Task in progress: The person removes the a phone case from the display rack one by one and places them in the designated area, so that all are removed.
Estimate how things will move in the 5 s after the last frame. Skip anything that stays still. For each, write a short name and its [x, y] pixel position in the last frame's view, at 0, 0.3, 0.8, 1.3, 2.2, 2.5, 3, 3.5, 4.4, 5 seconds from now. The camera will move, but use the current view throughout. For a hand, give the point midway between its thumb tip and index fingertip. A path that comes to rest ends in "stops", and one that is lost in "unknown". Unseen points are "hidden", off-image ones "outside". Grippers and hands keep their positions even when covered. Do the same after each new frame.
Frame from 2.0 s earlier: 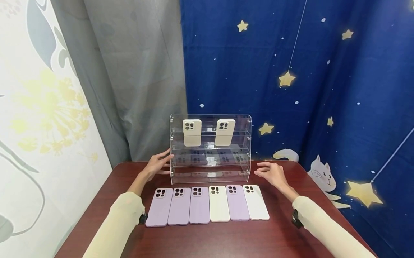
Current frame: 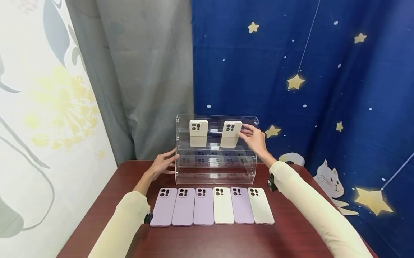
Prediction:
cream white phone case: [231, 134] [230, 134] [231, 132] [237, 127] [251, 132] [258, 139] [270, 153] [278, 174] [280, 198] [279, 205]
right hand: [237, 129] [236, 125] [237, 124] [244, 119] [260, 117] [265, 123] [276, 138] [284, 159] [282, 185] [280, 191]

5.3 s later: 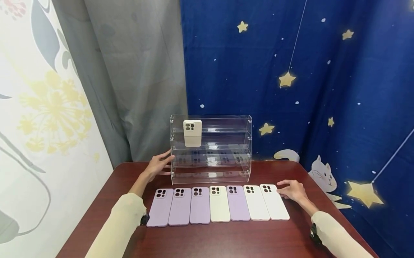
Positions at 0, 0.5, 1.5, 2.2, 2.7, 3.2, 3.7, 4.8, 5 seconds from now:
cream white phone case: [193, 133] [193, 133] [193, 133] [193, 133] [193, 133] [193, 133] [193, 133] [196, 129] [200, 127]
right hand: [275, 189] [274, 185] [255, 154] [239, 140] [227, 134] [213, 130] [199, 126] [199, 120] [203, 117]

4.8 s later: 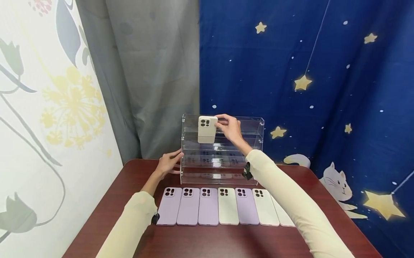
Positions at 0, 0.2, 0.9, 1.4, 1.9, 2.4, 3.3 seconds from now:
cream white phone case: [207, 130] [212, 127] [224, 123] [240, 130] [261, 141] [284, 160] [305, 193]
right hand: [211, 120] [216, 118] [230, 112] [248, 113] [266, 125] [290, 144] [309, 177]

